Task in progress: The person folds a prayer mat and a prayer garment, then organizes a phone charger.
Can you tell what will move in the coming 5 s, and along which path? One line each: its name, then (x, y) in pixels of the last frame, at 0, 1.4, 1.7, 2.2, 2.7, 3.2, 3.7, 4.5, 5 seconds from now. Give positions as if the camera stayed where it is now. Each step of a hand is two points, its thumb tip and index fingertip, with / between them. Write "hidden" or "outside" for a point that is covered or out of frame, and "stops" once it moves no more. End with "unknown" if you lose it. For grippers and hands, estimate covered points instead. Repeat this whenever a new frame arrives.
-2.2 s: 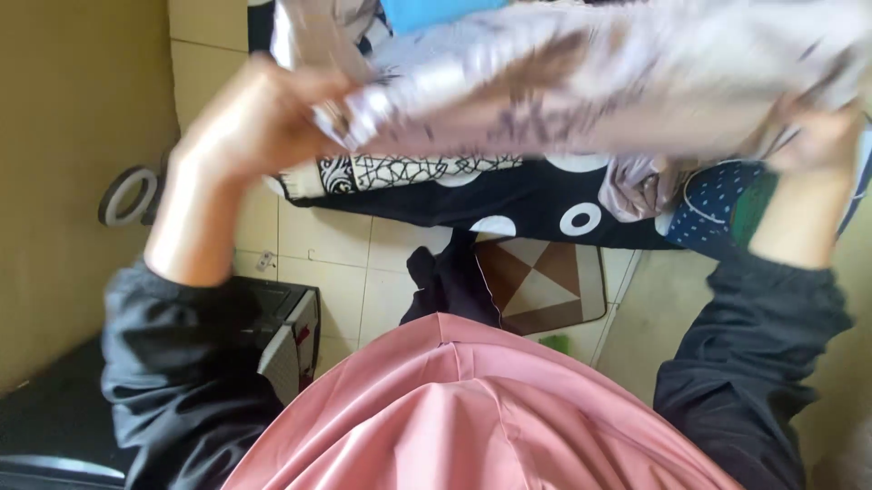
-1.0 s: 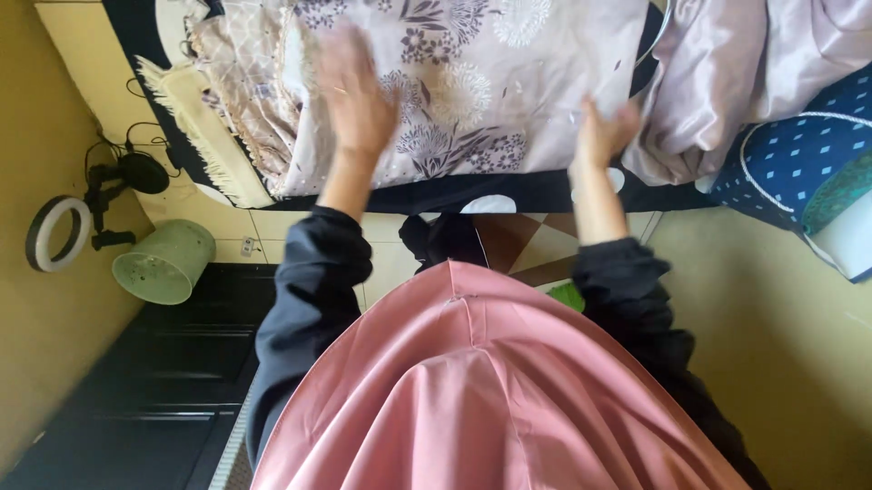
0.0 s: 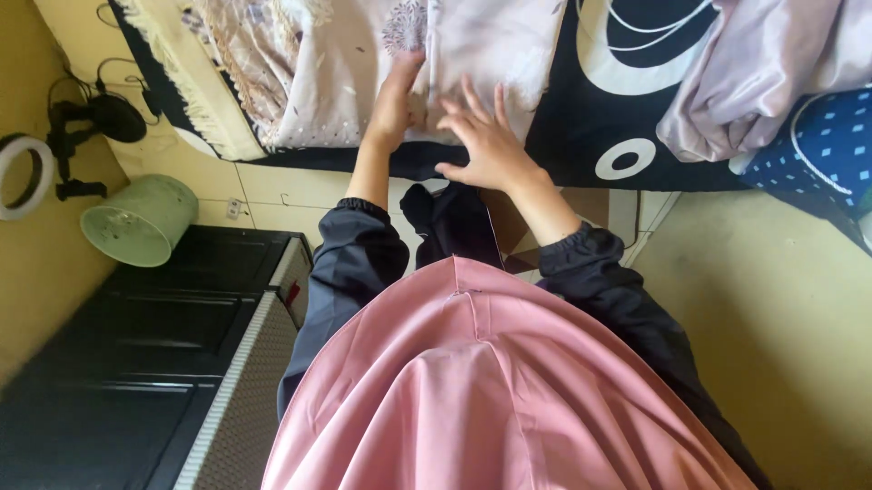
floral lilac prayer garment: (409, 68) (525, 49) (410, 72) (421, 63) (421, 69) (408, 73) (383, 70) (402, 62) (396, 79)
left hand: (406, 62)/(425, 51) (582, 138)/(589, 113) (403, 123)/(398, 107) (381, 47)/(340, 40) (390, 73)/(394, 70) (360, 101)/(365, 82) (314, 38)/(328, 32) (371, 87)/(358, 89) (367, 67)/(373, 54)
right hand: (450, 149)/(455, 124) outside (457, 24)/(466, 11) (474, 35)/(494, 12) (462, 76)/(470, 38) (469, 69)/(474, 31) outside (471, 51)/(493, 13) (435, 65)/(430, 9)

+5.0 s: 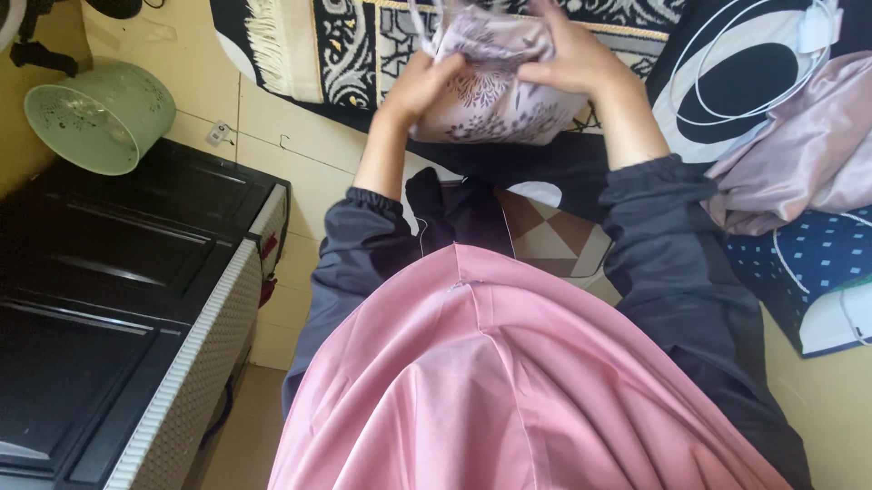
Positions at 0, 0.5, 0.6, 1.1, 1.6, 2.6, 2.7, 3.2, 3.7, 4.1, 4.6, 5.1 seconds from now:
floral lilac prayer garment: (493, 82) (499, 100) (491, 119) (484, 57) (459, 46) stops
plain mauve satin prayer skirt: (804, 150) (804, 150) (804, 150) (804, 150) (804, 150) (710, 193) (703, 180) (718, 172) (733, 469) outside outside outside
left hand: (460, 55)/(462, 40) (436, 17)/outside (449, 30)/(454, 10) (403, 17)/(422, 13) (490, 55)/outside (626, 131)/(628, 108) (650, 144)/(641, 119) (675, 187)/(676, 157) (664, 488)/(687, 389) outside unknown
right hand: (526, 78)/(536, 20) (536, 108)/(529, 92) (539, 121)/(527, 86) (528, 40)/(523, 38) (515, 25)/outside (720, 171)/(723, 171) (740, 196)/(734, 175) (769, 291)/(802, 258) outside unknown

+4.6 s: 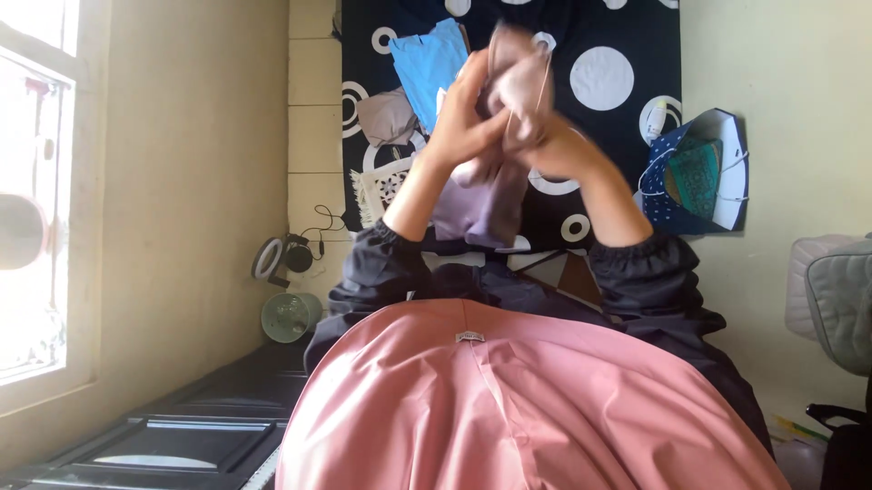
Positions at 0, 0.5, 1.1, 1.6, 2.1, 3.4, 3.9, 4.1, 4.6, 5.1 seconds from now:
plain mauve satin prayer skirt: (497, 129) (571, 116) (472, 184) (506, 136) (481, 160) (439, 149) (419, 156) (413, 173) (511, 162) (491, 202)
left hand: (514, 121)/(516, 64) (451, 178)/(449, 161) (477, 159)/(475, 110) (390, 156)/(394, 135) (446, 131)/(459, 103) (267, 109)/(271, 107) (225, 111)/(210, 103) (397, 151)/(391, 92) (482, 219)/(484, 182) (396, 195)/(413, 144)
right hand: (504, 141)/(510, 87) (790, 9)/(759, 14) (534, 124)/(525, 113) (663, 73)/(729, 13) (490, 137)/(487, 111) (611, 159)/(610, 137) (636, 153)/(646, 141) (496, 192)/(508, 116) (586, 136)/(570, 112) (619, 192)/(609, 182)

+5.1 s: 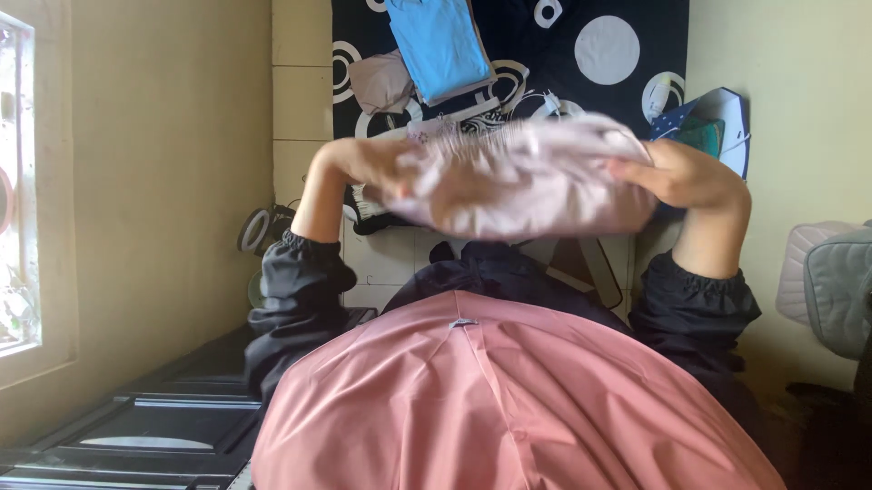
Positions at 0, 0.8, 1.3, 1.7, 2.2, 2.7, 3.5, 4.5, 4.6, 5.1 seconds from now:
plain mauve satin prayer skirt: (518, 177) (531, 194) (527, 165) (542, 167) (522, 130) (503, 128) (510, 125) (536, 126) (543, 152) (521, 175)
left hand: (404, 166)/(422, 111) (402, 199)/(410, 208) (351, 163)/(358, 157) (359, 184)/(355, 183) (319, 98)/(316, 72) (271, 58)/(282, 44) (289, 91)/(298, 55) (309, 100)/(310, 91) (362, 152)/(373, 146) (487, 104)/(510, 105)
right hand: (637, 170)/(626, 159) (663, 146)/(643, 140) (719, 128)/(695, 116) (778, 102)/(756, 90) (716, 121)/(730, 90) (746, 84)/(740, 80) (758, 93)/(746, 63) (760, 106)/(809, 99) (735, 79)/(807, 55) (563, 89)/(583, 64)

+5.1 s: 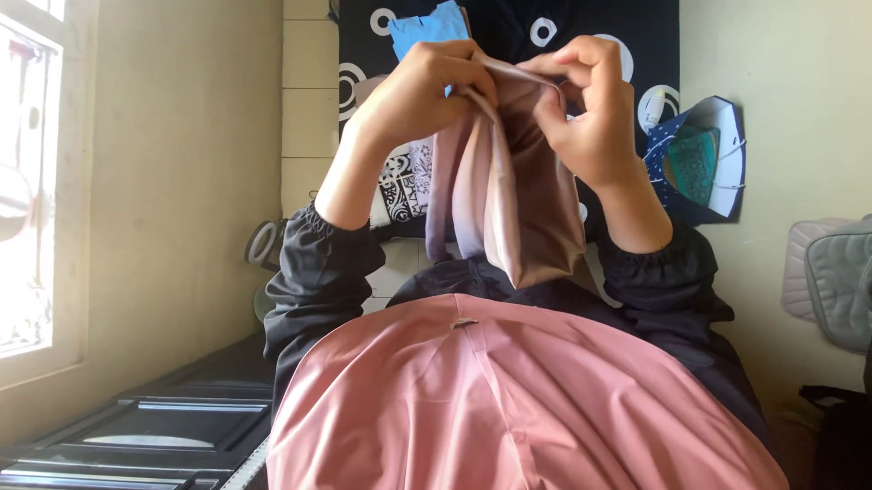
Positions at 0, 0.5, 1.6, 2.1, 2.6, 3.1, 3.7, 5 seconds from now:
plain mauve satin prayer skirt: (507, 170) (458, 116) (619, 47) (584, 104) (546, 163) (546, 171) (539, 187) (547, 171)
left hand: (473, 105)/(494, 104) (421, 48)/(410, 39) outside (518, 164)/(520, 159) (494, 221)/(489, 221) (510, 180)/(498, 162) (496, 209)/(499, 197) (504, 161)/(483, 160)
right hand: (543, 87)/(559, 61) (560, 146)/(560, 133) outside (671, 186)/(666, 176) (603, 243)/(603, 242) (575, 187)/(596, 173) (566, 225)/(558, 215) (583, 175)/(596, 178)

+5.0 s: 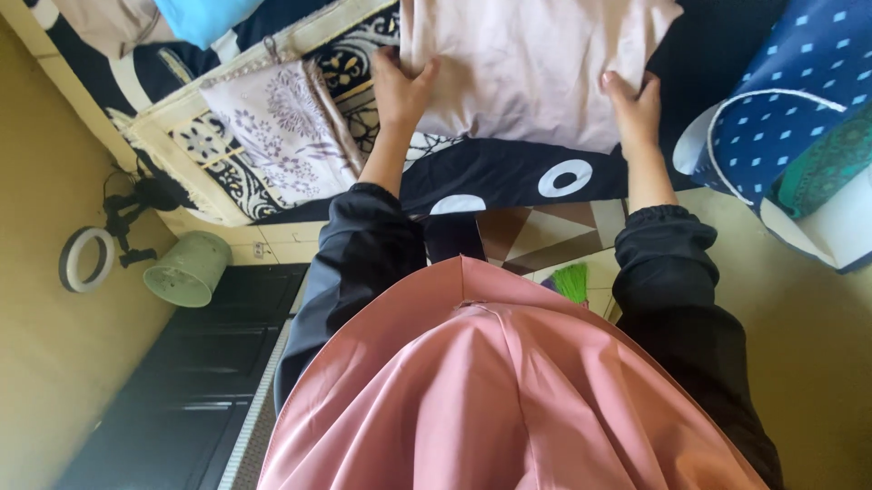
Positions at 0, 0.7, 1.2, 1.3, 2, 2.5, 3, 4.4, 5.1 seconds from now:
plain mauve satin prayer skirt: (531, 68) (554, 87) (616, 120) (503, 112) (478, 130) (488, 114) (494, 107) (325, 155) (324, 142)
left hand: (437, 61)/(393, 51) (448, 68)/(453, 67) (438, 46)/(469, 30) (387, 68)/(467, 57) (421, 153)/(423, 140) (393, 102)/(397, 101) (459, 116)/(440, 112) (296, 170)/(240, 164) (334, 125)/(285, 90)
right hand: (610, 73)/(639, 66) (643, 92)/(638, 84) (580, 163)/(584, 118) (504, 199)/(499, 151) (466, 241)/(465, 221) (519, 112)/(538, 65) (529, 73)/(540, 23) (361, 124)/(372, 82) (315, 118)/(312, 77)

